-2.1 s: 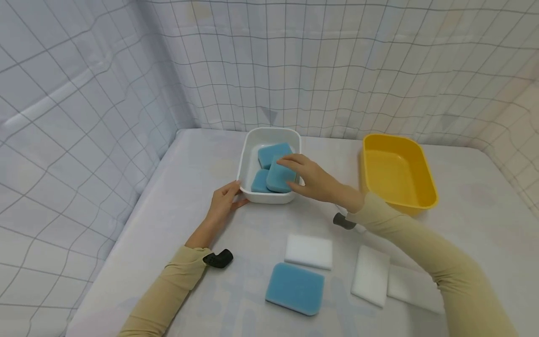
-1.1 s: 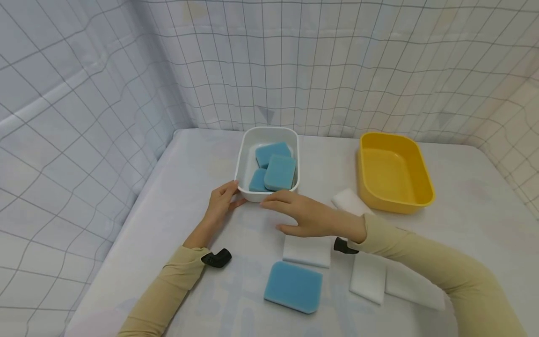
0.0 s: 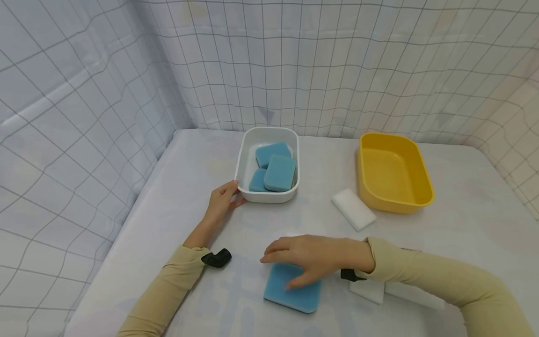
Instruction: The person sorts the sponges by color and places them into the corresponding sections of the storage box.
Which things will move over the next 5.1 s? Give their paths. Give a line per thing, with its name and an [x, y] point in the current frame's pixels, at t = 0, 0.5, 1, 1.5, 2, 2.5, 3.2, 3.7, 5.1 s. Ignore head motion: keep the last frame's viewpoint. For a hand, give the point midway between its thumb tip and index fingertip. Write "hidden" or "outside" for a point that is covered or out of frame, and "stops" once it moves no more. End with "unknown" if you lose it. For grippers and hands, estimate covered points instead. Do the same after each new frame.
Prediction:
blue sponge: [292, 288] [292, 288] [291, 292] [292, 294] [288, 290] [276, 267] [270, 217] [264, 180] [257, 161]
right hand: [264, 274] [269, 288] [277, 302] [280, 302] [274, 295] [263, 270] [259, 218] [253, 181] [247, 152]

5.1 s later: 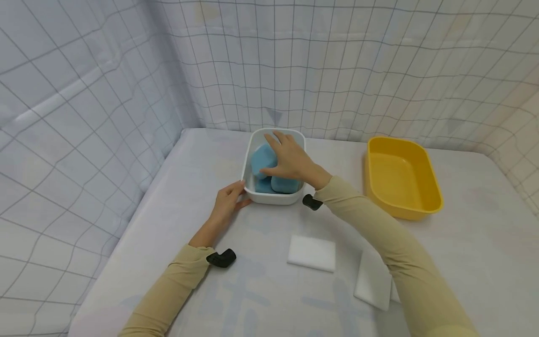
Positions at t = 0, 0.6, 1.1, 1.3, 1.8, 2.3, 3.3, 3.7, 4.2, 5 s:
left hand: [237, 181] [237, 181] [238, 181] [236, 179] [235, 176] [243, 177] [304, 228] [305, 234] [306, 244] [301, 252]
right hand: [254, 152] [262, 154] [268, 158] [269, 159] [281, 161] [307, 162] [400, 165] [430, 167] [434, 174] [421, 183]

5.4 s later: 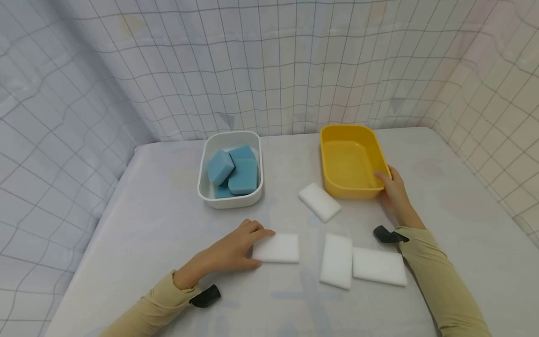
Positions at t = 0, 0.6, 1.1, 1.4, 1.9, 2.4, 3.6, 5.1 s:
white sponge: [276, 248] [274, 243] [275, 234] [279, 227] [288, 216] [300, 202] [326, 180] [351, 172]
left hand: [259, 248] [257, 243] [258, 235] [261, 230] [269, 218] [281, 204] [307, 182] [330, 174]

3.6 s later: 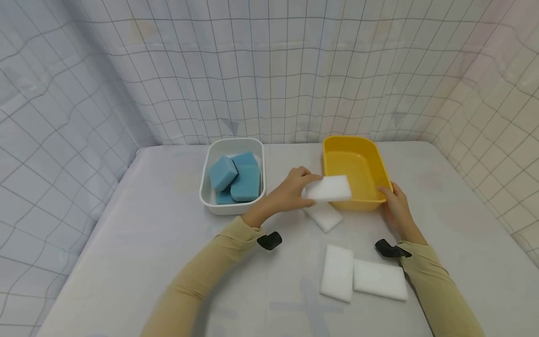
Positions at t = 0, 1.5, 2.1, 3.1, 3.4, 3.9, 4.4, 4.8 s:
white sponge: [328, 189] [353, 182] [352, 190] stops
left hand: [310, 191] [333, 183] [335, 181] [327, 182] [323, 183] [315, 187] [309, 195] [312, 200]

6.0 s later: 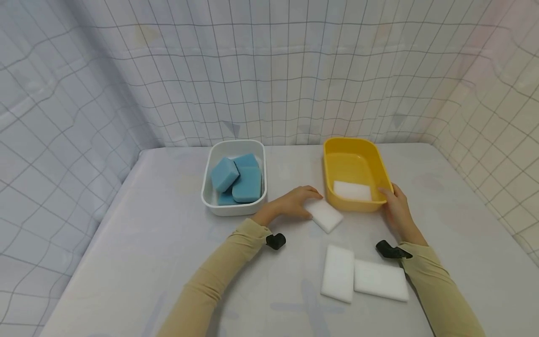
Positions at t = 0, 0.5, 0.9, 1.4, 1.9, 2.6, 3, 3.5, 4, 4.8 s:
white sponge: [323, 214] [321, 212] [318, 209] [315, 200] [315, 196] [327, 184] [332, 182] [339, 179] [347, 179] [354, 191]
left hand: [307, 207] [305, 205] [302, 202] [299, 195] [300, 190] [311, 182] [316, 180] [323, 179] [330, 178] [331, 180]

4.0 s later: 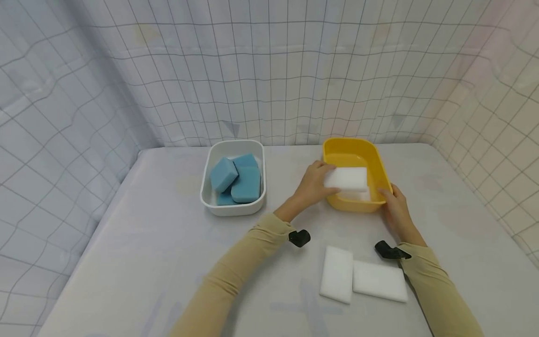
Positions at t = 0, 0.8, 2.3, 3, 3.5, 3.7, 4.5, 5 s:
white sponge: [346, 179] [353, 191] stops
left hand: [328, 178] [329, 180] [314, 177] [321, 180] stops
right hand: [372, 183] [371, 183] [371, 184] [371, 183] [378, 183] [391, 189] [399, 241] [384, 269]

